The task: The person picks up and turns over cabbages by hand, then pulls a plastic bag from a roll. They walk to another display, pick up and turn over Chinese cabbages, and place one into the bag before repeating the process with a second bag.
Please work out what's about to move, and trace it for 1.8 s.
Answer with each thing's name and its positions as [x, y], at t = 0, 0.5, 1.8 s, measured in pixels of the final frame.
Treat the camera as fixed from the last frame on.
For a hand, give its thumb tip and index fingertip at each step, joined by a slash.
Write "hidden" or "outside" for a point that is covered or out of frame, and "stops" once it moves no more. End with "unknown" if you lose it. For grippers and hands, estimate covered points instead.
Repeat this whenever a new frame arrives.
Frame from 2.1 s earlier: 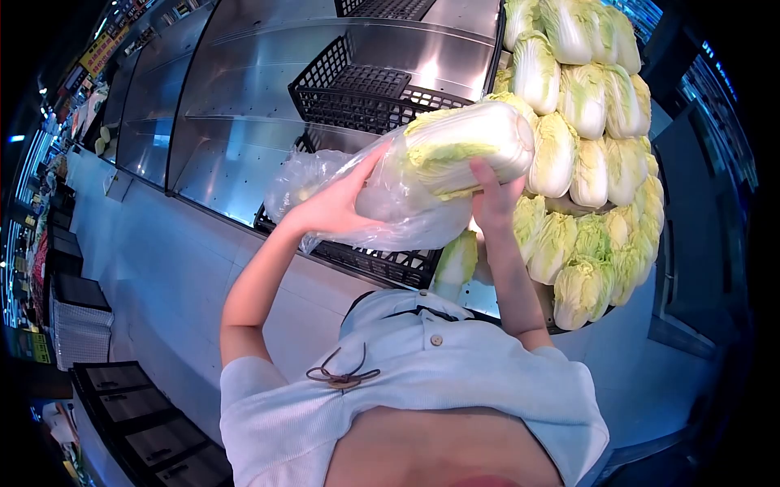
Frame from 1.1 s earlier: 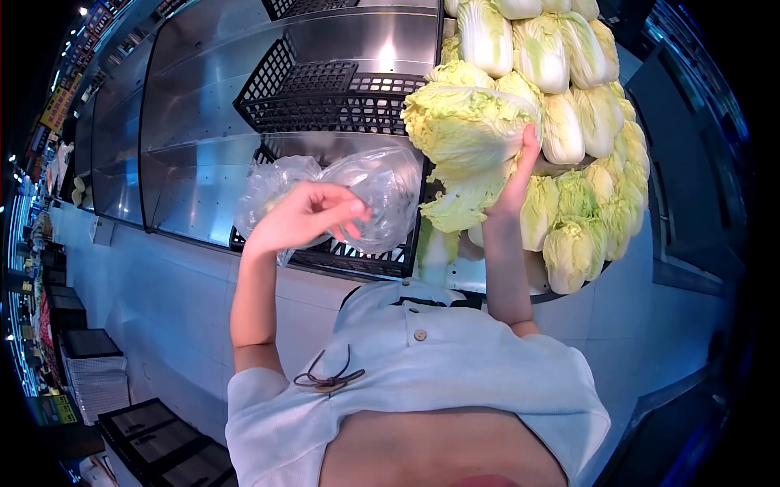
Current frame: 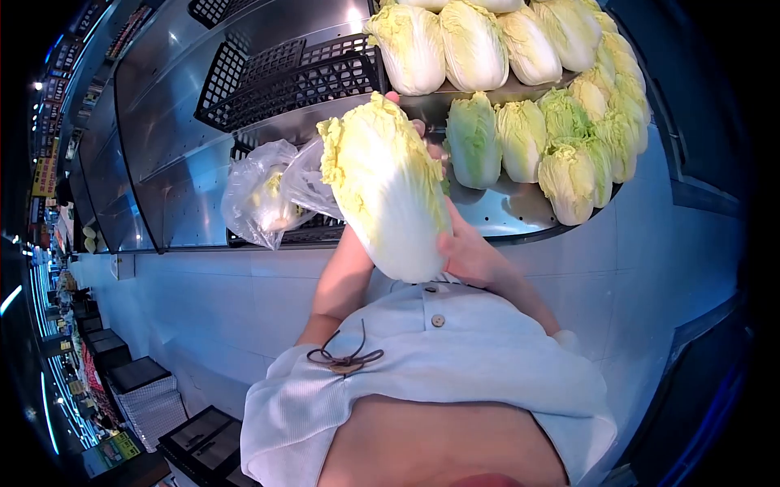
large napa cabbage: [388, 189] [391, 185] [541, 188]
left hand: [355, 136]/[388, 99] [370, 138]/[377, 127] [530, 169]/[502, 157]
right hand: [439, 226]/[419, 195] [403, 251]/[435, 180] [517, 225]/[537, 213]

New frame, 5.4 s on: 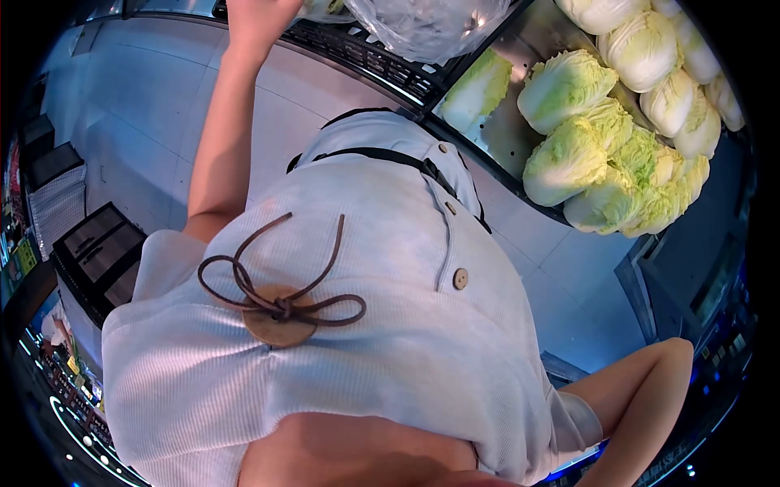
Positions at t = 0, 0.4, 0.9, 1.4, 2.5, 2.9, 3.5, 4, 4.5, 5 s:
clear plastic bag: [323, 10] [323, 10] [323, 10] [323, 10] [323, 10] outside outside outside outside outside
left hand: outside outside outside [469, 83]/[472, 74] outside [298, 6]/outside outside outside outside outside
right hand: outside outside outside outside [540, 93]/[537, 86] outside/[317, 3] [320, 14]/[334, 18] outside outside [370, 7]/outside

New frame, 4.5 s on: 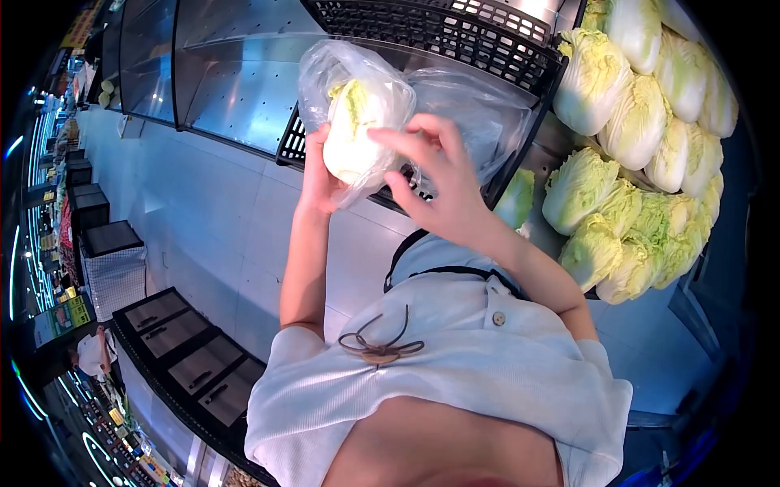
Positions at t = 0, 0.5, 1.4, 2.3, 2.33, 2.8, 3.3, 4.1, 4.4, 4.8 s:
pale yellow napa cabbage: [362, 131] [380, 136] [386, 163] [375, 160] [378, 156] [474, 150] [577, 225] [515, 235] [534, 228] [544, 197]
clear plastic bag: [353, 103] [373, 111] [405, 108] [453, 116] [457, 114] [421, 135] stops
left hand: [324, 123]/[364, 114] [333, 131]/[375, 121] [340, 148]/[408, 151] [312, 173]/[371, 152] [313, 169]/[378, 151] [422, 168]/[475, 141] [537, 264]/[562, 204] [530, 275]/[519, 178] [560, 249]/[564, 200] [574, 214]/[577, 174]
right hand: [400, 173]/[384, 137] [417, 204]/[384, 193] [458, 160]/[467, 154] [464, 161]/[452, 140] [463, 160]/[452, 138] [568, 164]/[524, 142] [629, 235]/[581, 190] [516, 253]/[542, 203] [530, 247]/[563, 198] [536, 227]/[586, 198]

